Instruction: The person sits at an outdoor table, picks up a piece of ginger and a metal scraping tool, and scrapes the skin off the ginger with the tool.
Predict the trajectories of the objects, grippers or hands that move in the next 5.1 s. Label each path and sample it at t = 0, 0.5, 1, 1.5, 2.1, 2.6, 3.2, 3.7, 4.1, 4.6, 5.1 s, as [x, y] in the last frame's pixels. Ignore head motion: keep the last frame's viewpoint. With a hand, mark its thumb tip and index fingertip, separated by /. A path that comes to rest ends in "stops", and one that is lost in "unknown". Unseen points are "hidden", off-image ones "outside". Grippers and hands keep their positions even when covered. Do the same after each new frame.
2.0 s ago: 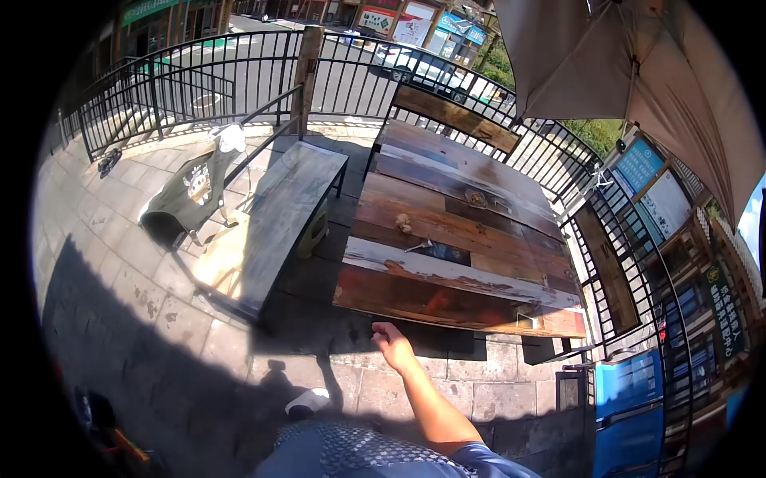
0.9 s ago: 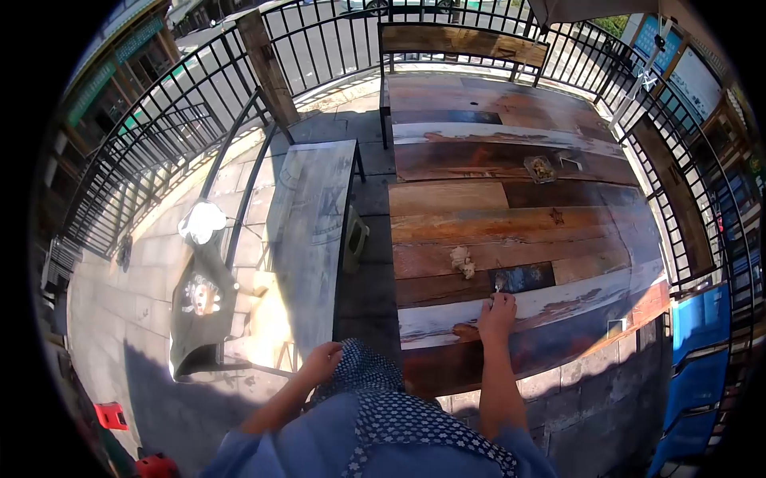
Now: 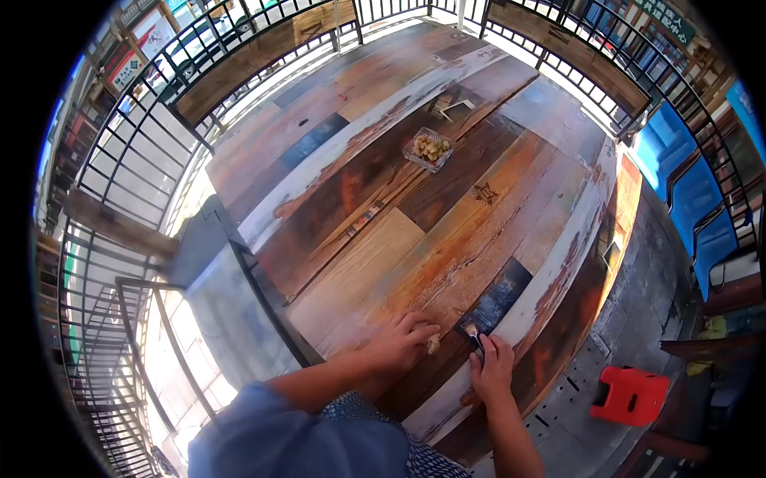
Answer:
knobby piece of ginger: [431, 343] [361, 351] [399, 372] [413, 352] [339, 357] [413, 316] [426, 300] [430, 302] [428, 311] [430, 302] [429, 314]
metal scraping tool: [475, 336] [471, 335] [457, 369] [470, 392] [417, 403] [459, 348] [472, 306] [473, 325] [476, 334] [457, 338] [479, 342]
left hand: [420, 348]/[438, 328] [349, 353]/[365, 336] [385, 373]/[412, 371] [402, 356]/[427, 360] [329, 374]/[352, 357] [405, 328]/[424, 317] [417, 313]/[430, 296] [423, 311]/[430, 303] [421, 319]/[429, 312] [419, 316]/[433, 301] [418, 330]/[431, 313]
right hand: [473, 355]/[484, 337] [466, 350]/[474, 339] [456, 389]/[461, 386] [460, 416]/[465, 413] [386, 424]/[386, 417] [426, 370]/[433, 366] [451, 335]/[453, 330] [455, 350]/[461, 341] [474, 347]/[468, 339] [447, 343]/[457, 331] [452, 360]/[449, 352]

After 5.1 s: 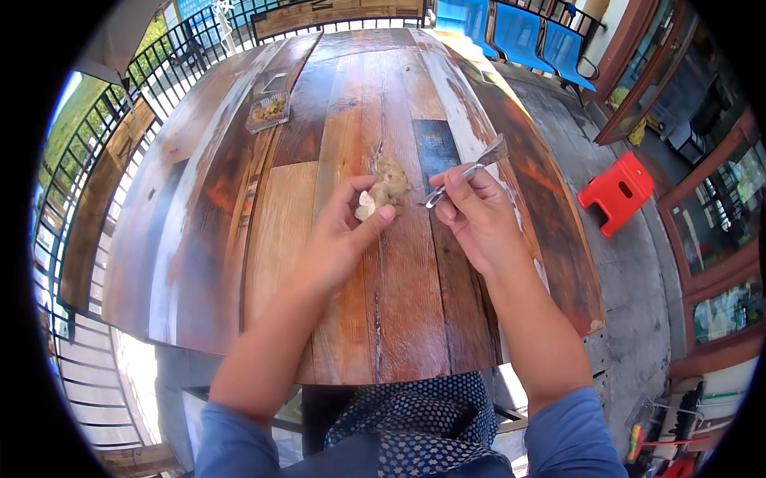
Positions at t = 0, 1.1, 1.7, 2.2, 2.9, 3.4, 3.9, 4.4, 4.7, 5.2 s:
left hand: [390, 205]/[385, 184] [398, 214]/[391, 191] stops
right hand: [459, 176]/[446, 180] [455, 168]/[451, 169] [439, 178]/[435, 177] [442, 175]/[439, 173] [438, 177]/[434, 176] [440, 177]/[435, 174] [435, 180]/[430, 177] stops

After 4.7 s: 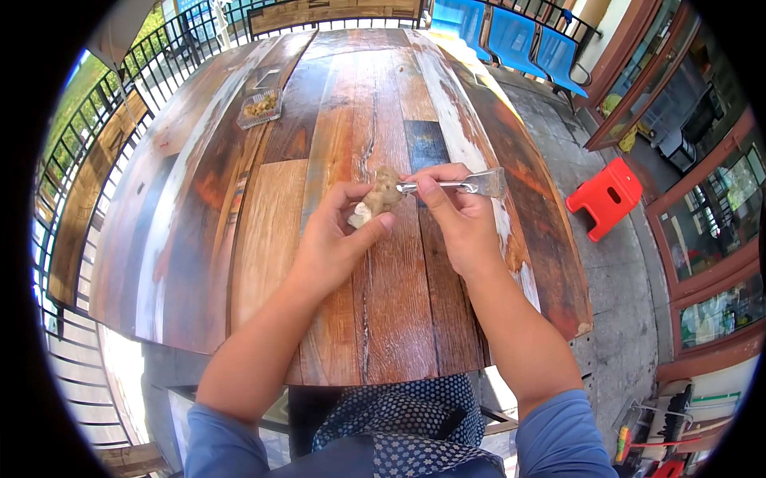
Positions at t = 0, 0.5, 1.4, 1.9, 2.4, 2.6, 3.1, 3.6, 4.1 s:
right hand: [425, 182]/[421, 180] [427, 180]/[422, 180] [417, 185]/[413, 183] [419, 184]/[415, 180] [418, 186]/[415, 180] [413, 190]/[409, 184] [418, 186]/[412, 181] [411, 192]/[407, 185] [412, 192]/[407, 185]

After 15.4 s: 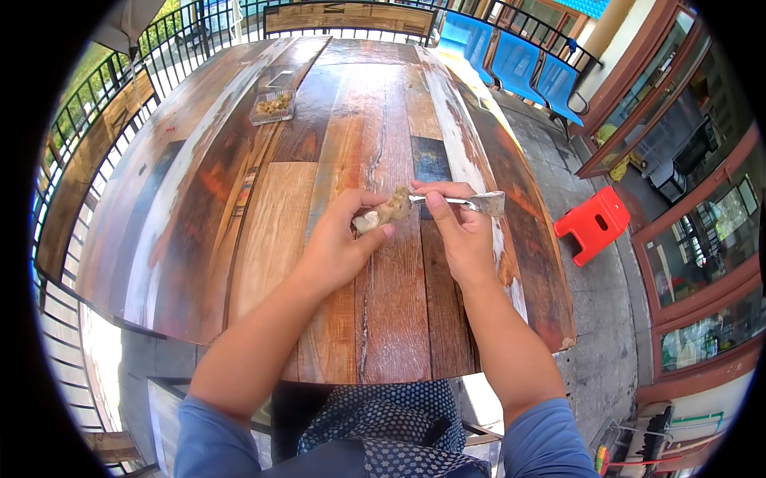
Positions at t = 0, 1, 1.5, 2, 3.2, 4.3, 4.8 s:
knobby piece of ginger: [384, 212] [386, 215] [386, 213] hidden [389, 216] [384, 217] [393, 225]
right hand: [430, 197]/[425, 191] [430, 197]/[425, 191] [435, 194]/[428, 190] [431, 194]/[426, 190] [437, 193]/[429, 190] [447, 190]/[440, 192] [443, 195]/[438, 195]

